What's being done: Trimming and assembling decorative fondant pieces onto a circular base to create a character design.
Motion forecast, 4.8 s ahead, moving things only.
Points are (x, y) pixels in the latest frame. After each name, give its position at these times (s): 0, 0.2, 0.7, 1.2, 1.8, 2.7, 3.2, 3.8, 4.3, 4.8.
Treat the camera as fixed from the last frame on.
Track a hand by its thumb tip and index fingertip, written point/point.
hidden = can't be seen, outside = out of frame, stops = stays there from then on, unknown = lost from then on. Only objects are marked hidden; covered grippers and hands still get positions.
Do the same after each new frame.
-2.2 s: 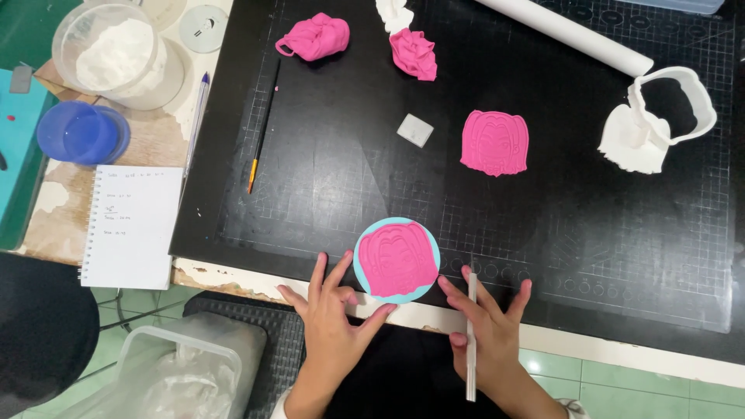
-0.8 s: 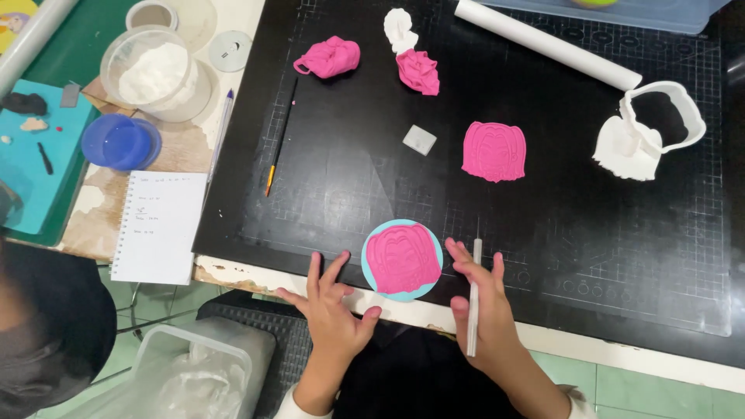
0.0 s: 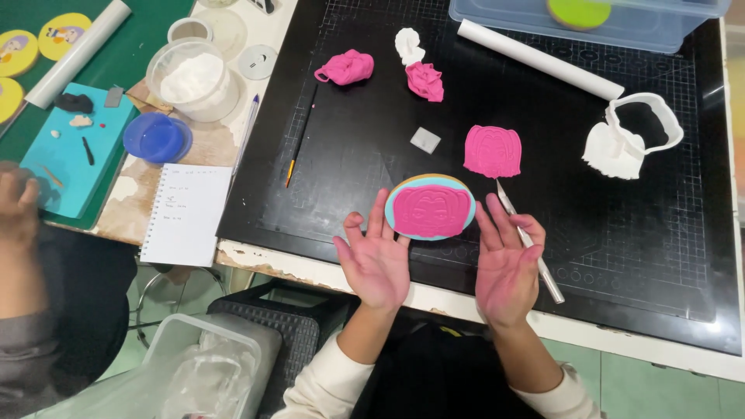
blue round cookie with pink fondant face: (430, 208) (435, 219) (452, 266) (461, 295) (446, 336) (438, 337) (437, 335) (435, 334) (435, 330) (431, 308)
silver craft knife: (529, 242) (534, 254) (561, 294) (547, 308) (604, 342) (594, 363) (587, 359) (585, 358) (577, 368) (607, 325)
left hand: (334, 237)/(359, 222) (369, 225)/(380, 207) (376, 250)/(426, 225) (378, 282)/(434, 251) (364, 326)/(419, 299) (354, 334)/(408, 299) (353, 332)/(408, 299) (352, 330)/(406, 297) (356, 323)/(406, 291) (356, 310)/(403, 274)
right hand: (541, 251)/(515, 225) (546, 266)/(519, 234) (564, 314)/(544, 272) (548, 332)/(525, 282) (603, 343)/(584, 342) (538, 348)/(571, 350) (532, 343)/(565, 345) (529, 340)/(559, 341) (521, 340)/(549, 352) (586, 306)/(576, 292)

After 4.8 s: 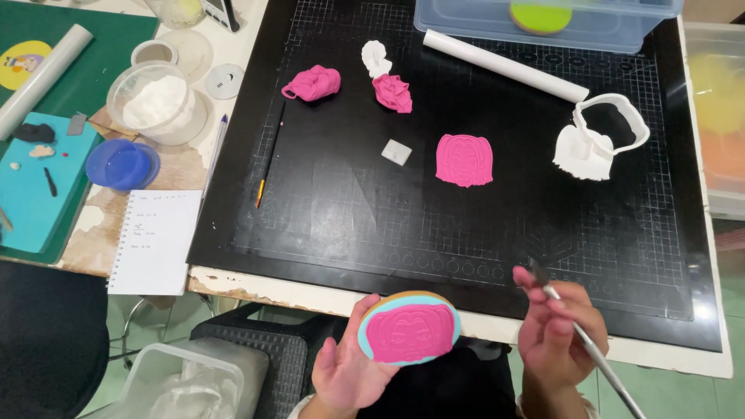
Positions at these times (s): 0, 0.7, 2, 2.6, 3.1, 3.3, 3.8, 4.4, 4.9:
blue round cookie with pink fondant face: (409, 328) (418, 202) (460, 92) stops
silver craft knife: (583, 338) (621, 295) (643, 289) (565, 232) (548, 209) (551, 202) stops
plain blue round cookie: hidden outside outside outside outside outside outside outside (479, 50)
crumpled pink fondant lump: (392, 93) (392, 93) (392, 93) (395, 99) (367, 91) (367, 87) (362, 83) (364, 98) (358, 96)
left hand: (328, 338)/(377, 296) (372, 177)/(399, 165) (452, 42)/(428, 40) (403, 96)/(394, 84) (379, 81)/(377, 47) (378, 72)/(376, 38) (378, 64)/(376, 33) (409, 137)/(406, 70) (373, 82)/(388, 52)
right hand: (560, 321)/(549, 306) (632, 274)/(582, 278) (660, 263)/(606, 258) (581, 236)/(568, 213) (587, 195)/(546, 164) (571, 28)/(566, 21) outside outside (478, 90)/(477, 27)

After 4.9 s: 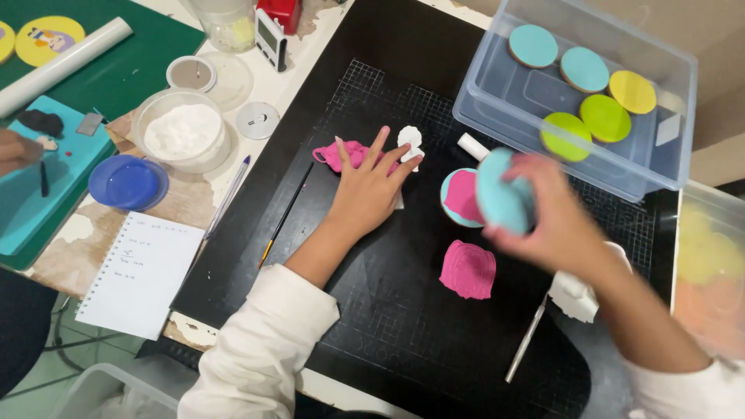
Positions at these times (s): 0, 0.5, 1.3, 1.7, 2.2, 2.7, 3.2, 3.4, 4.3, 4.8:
plain blue round cookie: (504, 193) (409, 328) (413, 340) (419, 337) (421, 341) (423, 346) (422, 345) (420, 345) (426, 349) (427, 348)
left hand: (396, 178)/(418, 159) (428, 245)/(432, 235) (375, 331)/(367, 305) (387, 358)/(379, 318) (383, 363)/(380, 342) (389, 364)/(387, 332) (379, 354)/(382, 336) (380, 353)/(382, 328) (381, 353)/(384, 352) (386, 356)/(390, 335)
right hand: (493, 231)/(508, 175) (399, 370)/(406, 312) (463, 372)/(452, 331) (461, 376)/(451, 327) (464, 374)/(455, 321) (474, 365)/(468, 313) (471, 364)/(462, 315) (471, 365)/(462, 315) (470, 375)/(467, 319) (482, 366)/(469, 317)

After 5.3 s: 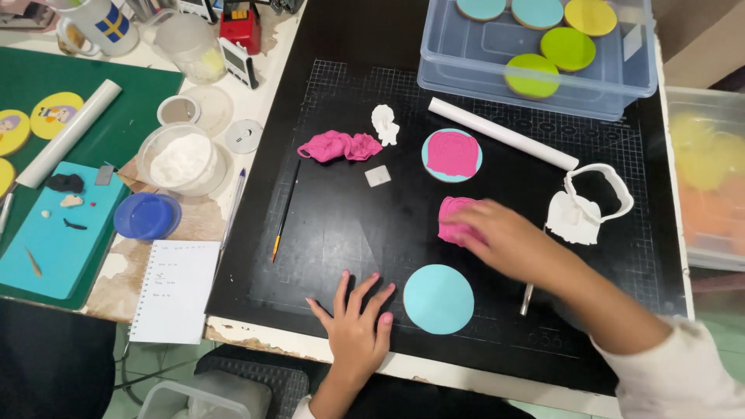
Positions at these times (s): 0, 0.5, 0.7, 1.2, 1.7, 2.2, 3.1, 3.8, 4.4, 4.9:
small gray square scraper: (377, 176) (376, 181) (376, 180) (386, 180) (496, 182) (488, 189) (481, 187) (470, 189) (471, 194) (475, 195)
left hand: (389, 311)/(393, 290) (374, 316)/(386, 303) (373, 316)/(386, 304) (385, 306)/(395, 302) (437, 175)/(439, 188) (420, 179)/(430, 184) (427, 182)/(434, 188) (433, 190)/(436, 194) (452, 206)/(452, 197) (451, 208)/(452, 200)
right hand: (456, 239)/(443, 223) (381, 189)/(378, 176) (382, 190)/(375, 172) (394, 186)/(389, 173) (497, 183)/(497, 172) (490, 191)/(489, 179) (484, 188)/(482, 178) (472, 189)/(469, 181) (474, 194)/(472, 196) (472, 210)/(470, 193)

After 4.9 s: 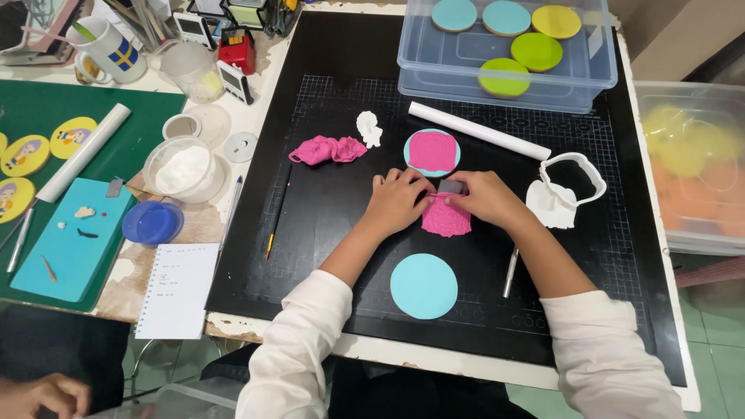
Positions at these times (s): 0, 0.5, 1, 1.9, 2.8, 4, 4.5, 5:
pink embossed fondant face cutout: (446, 214) (447, 214) (447, 215) (444, 219) (447, 252) (436, 296) (437, 285) (430, 276)
small gray square scraper: (449, 187) (448, 189) (447, 192) (444, 200) hidden (476, 219) stops
left hand: (428, 200)/(429, 194) (430, 200)/(430, 194) (417, 200)/(436, 181) (428, 191)/(444, 186) (393, 205)/(458, 235) (404, 260)/(451, 285) (440, 269)/(435, 268) (405, 259)/(423, 256)
right hand: (446, 200)/(445, 186) (450, 203)/(446, 190) (450, 204)/(443, 187) (452, 214)/(441, 199) (451, 225)/(443, 223) (477, 256)/(435, 258) (462, 269)/(439, 257) (453, 262)/(434, 251)

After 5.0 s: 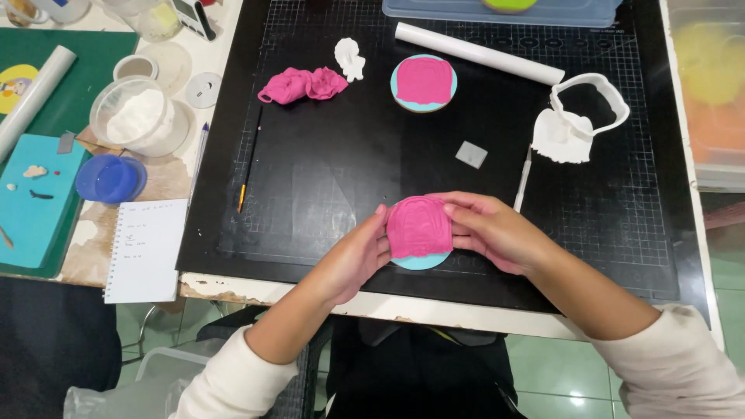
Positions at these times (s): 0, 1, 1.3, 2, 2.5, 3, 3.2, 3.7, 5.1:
left hand: (386, 205)/(411, 204) (374, 216)/(402, 212) (376, 218)/(400, 208) (383, 223)/(403, 204) (380, 223)/(406, 203) (378, 218)/(404, 202) (377, 218)/(405, 202) (375, 217)/(403, 202) (396, 234)/(407, 208)
right hand: (445, 209)/(424, 198) (444, 223)/(426, 207) (444, 224)/(428, 207) (441, 227)/(426, 208) (444, 229)/(429, 208) (444, 226)/(429, 207) (445, 227)/(429, 207) (446, 228)/(430, 208) (438, 227)/(428, 211)

